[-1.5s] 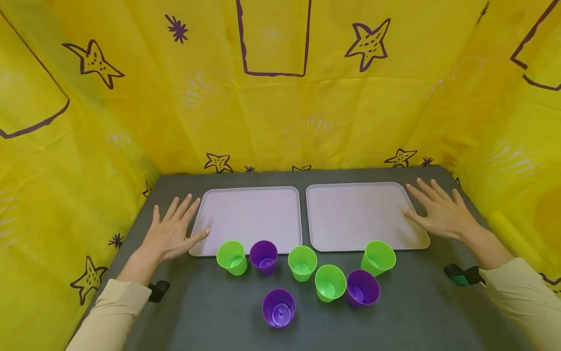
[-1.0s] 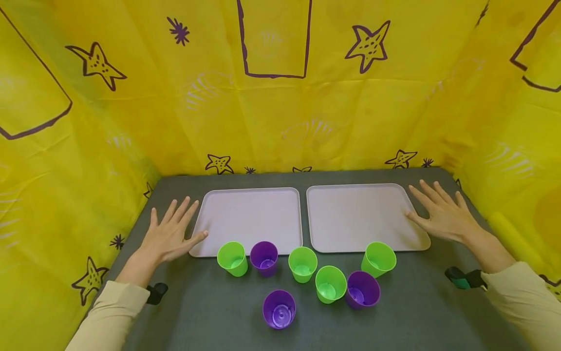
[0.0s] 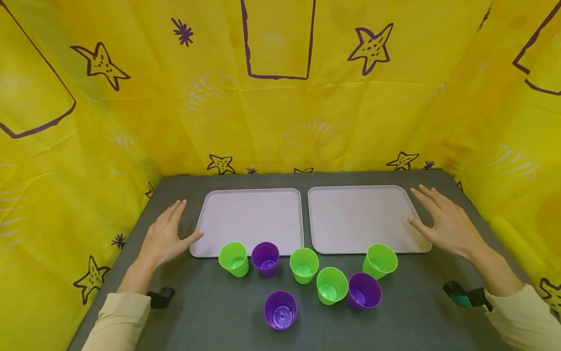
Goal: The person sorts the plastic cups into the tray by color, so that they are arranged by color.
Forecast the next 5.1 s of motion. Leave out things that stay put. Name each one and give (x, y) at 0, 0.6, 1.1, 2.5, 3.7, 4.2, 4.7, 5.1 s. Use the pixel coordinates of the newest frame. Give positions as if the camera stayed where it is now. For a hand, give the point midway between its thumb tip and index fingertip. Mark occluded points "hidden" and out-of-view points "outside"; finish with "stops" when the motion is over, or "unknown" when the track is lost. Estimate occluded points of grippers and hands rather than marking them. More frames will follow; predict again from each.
green plastic cup: (380, 261) (380, 261) (380, 261) (380, 261) (376, 247) (363, 229) (339, 213) (322, 203)
left hand: (187, 217) (185, 223) (186, 229) (189, 240) stops
right hand: (410, 206) (407, 222) (399, 243) (380, 260) (374, 245) (361, 227) (336, 210) (318, 200)

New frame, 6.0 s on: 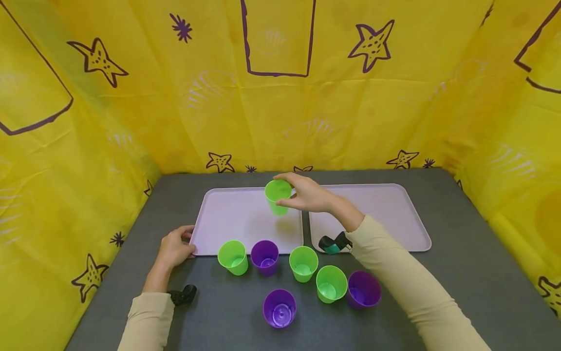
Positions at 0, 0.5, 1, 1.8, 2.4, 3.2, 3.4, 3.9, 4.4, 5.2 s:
green plastic cup: (279, 196) (253, 202) (233, 202) (224, 209) (218, 210) (210, 209) stops
right hand: (273, 192) (246, 197) (225, 197) (214, 202) (208, 205) (200, 204) (200, 204) (199, 201) (198, 196) (210, 219)

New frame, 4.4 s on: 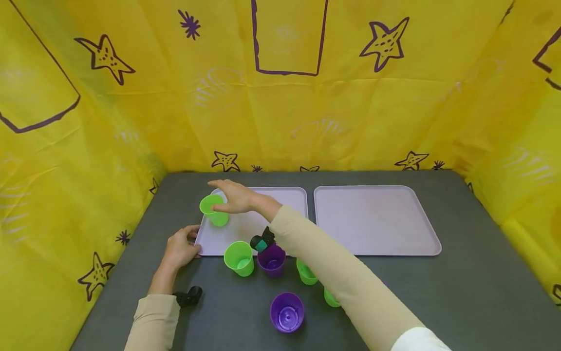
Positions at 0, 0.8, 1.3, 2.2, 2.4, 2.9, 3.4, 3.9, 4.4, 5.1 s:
green plastic cup: (238, 258) (238, 258) (238, 258) (239, 259) (238, 259) (234, 255) (233, 238) (234, 228) (236, 221) (238, 213)
right hand: (205, 196) (217, 220) (226, 243) (232, 258) (232, 258) (228, 254) (227, 236) (228, 224) (230, 215) (232, 207)

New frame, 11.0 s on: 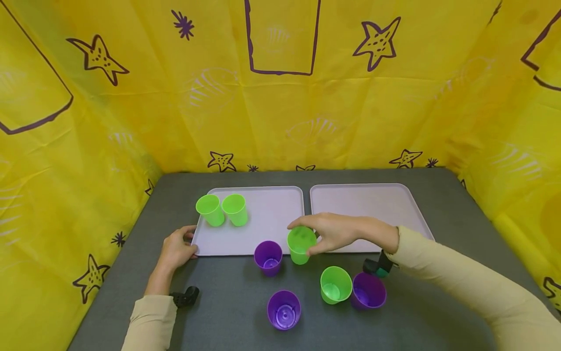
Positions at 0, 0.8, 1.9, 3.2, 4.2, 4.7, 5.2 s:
green plastic cup: (302, 244) (288, 226) (270, 210) (262, 208) stops
right hand: (296, 244) (282, 224) (263, 205) (253, 203) (271, 203) (287, 215) (312, 234)

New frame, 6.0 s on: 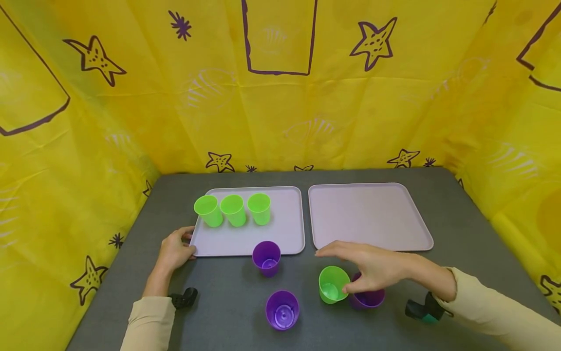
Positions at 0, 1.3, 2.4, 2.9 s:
green plastic cup: (333, 285) (334, 282) (311, 233) (298, 220)
right hand: (327, 276) (328, 285) (306, 233) (293, 219)

